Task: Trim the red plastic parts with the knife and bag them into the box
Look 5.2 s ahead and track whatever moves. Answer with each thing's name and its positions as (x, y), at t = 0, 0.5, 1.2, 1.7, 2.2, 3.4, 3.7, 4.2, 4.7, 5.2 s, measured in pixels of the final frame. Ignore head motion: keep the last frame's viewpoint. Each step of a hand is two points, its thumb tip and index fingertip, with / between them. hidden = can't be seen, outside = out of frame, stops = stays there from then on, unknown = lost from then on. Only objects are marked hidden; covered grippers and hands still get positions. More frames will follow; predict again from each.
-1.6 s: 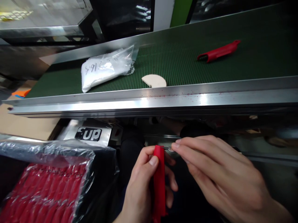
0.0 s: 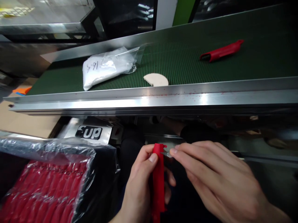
red plastic handle shell: (158, 181) (153, 170) (148, 167) (155, 179) (155, 180) (156, 181) (157, 181) (164, 185) (158, 193) (159, 196)
cream utility knife: (191, 156) (196, 174) (194, 162) (199, 147) (203, 142) (205, 147) (203, 153) (208, 147) (209, 150) (208, 146)
left hand: (155, 153)/(164, 155) (150, 142)/(159, 145) (155, 144)/(153, 141) (170, 160)/(161, 152) (170, 161)/(167, 159) (170, 168)/(173, 165) (165, 166)/(173, 162) (173, 180)/(182, 175) (153, 165)/(180, 180) (157, 173)/(176, 183)
right hand: (191, 164)/(173, 154) (184, 184)/(166, 176) (197, 168)/(176, 160) (192, 156)/(174, 146) (193, 152)/(178, 143) (199, 154)/(184, 143) (196, 160)/(178, 151) (198, 153)/(184, 142) (200, 160)/(183, 159) (198, 157)/(184, 156)

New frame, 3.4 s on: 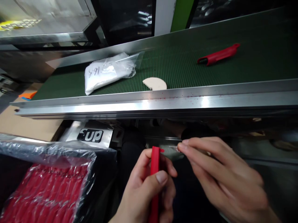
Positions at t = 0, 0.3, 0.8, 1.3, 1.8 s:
red plastic handle shell: (155, 185) (155, 184) (162, 188) (157, 196) (157, 199)
cream utility knife: (200, 151) (196, 156) (201, 149) (200, 153) (200, 149)
left hand: (168, 171)/(171, 168) (162, 169)/(171, 165) (170, 183)/(179, 178) (152, 168)/(177, 183) (155, 176)/(174, 187)
right hand: (197, 157)/(181, 146) (194, 163)/(175, 154) (196, 156)/(181, 145) (197, 163)/(181, 162) (196, 160)/(181, 159)

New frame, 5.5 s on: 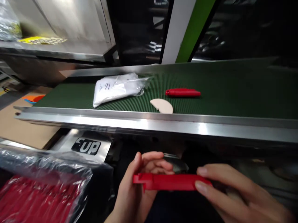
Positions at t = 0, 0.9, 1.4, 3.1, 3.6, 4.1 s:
red plastic handle shell: (171, 182) (163, 206) (162, 195) (133, 198) (103, 186) (93, 189)
cream utility knife: (235, 197) (217, 212) hidden hidden hidden (147, 203)
left hand: (141, 150)/(163, 153) (167, 179)/(168, 168) (154, 163)/(157, 154) (132, 167)/(137, 165) (106, 167)/(116, 161) (108, 160)/(118, 155)
right hand: (207, 192)/(191, 185) (187, 194)/(181, 181) unknown

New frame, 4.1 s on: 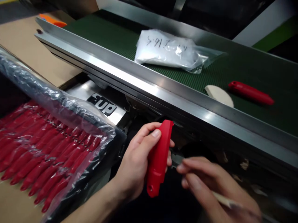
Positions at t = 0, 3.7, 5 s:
red plastic handle shell: (251, 93) (177, 143) (190, 173)
cream utility knife: (219, 197) hidden (296, 110)
small clear plastic bag: (201, 56) (268, 74) (209, 171)
left hand: (161, 130)/(165, 128) (220, 154)/(193, 140) (216, 180)/(219, 166)
right hand: (184, 173)/(179, 164) outside/(289, 103) (224, 166)/(219, 169)

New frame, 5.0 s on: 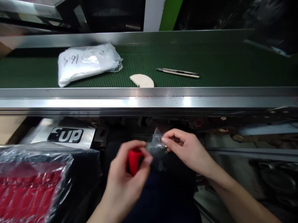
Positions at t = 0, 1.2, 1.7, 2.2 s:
red plastic handle shell: (135, 161) (140, 157) (150, 154) hidden
small clear plastic bag: (157, 149) (154, 153) (154, 139) (151, 140)
left hand: (150, 156)/(145, 145) (152, 156)/(149, 150) (147, 160)/(149, 135) (136, 144)/(137, 144)
right hand: (163, 139)/(163, 144) (158, 160)/(162, 167) (153, 163)/(152, 151) unknown

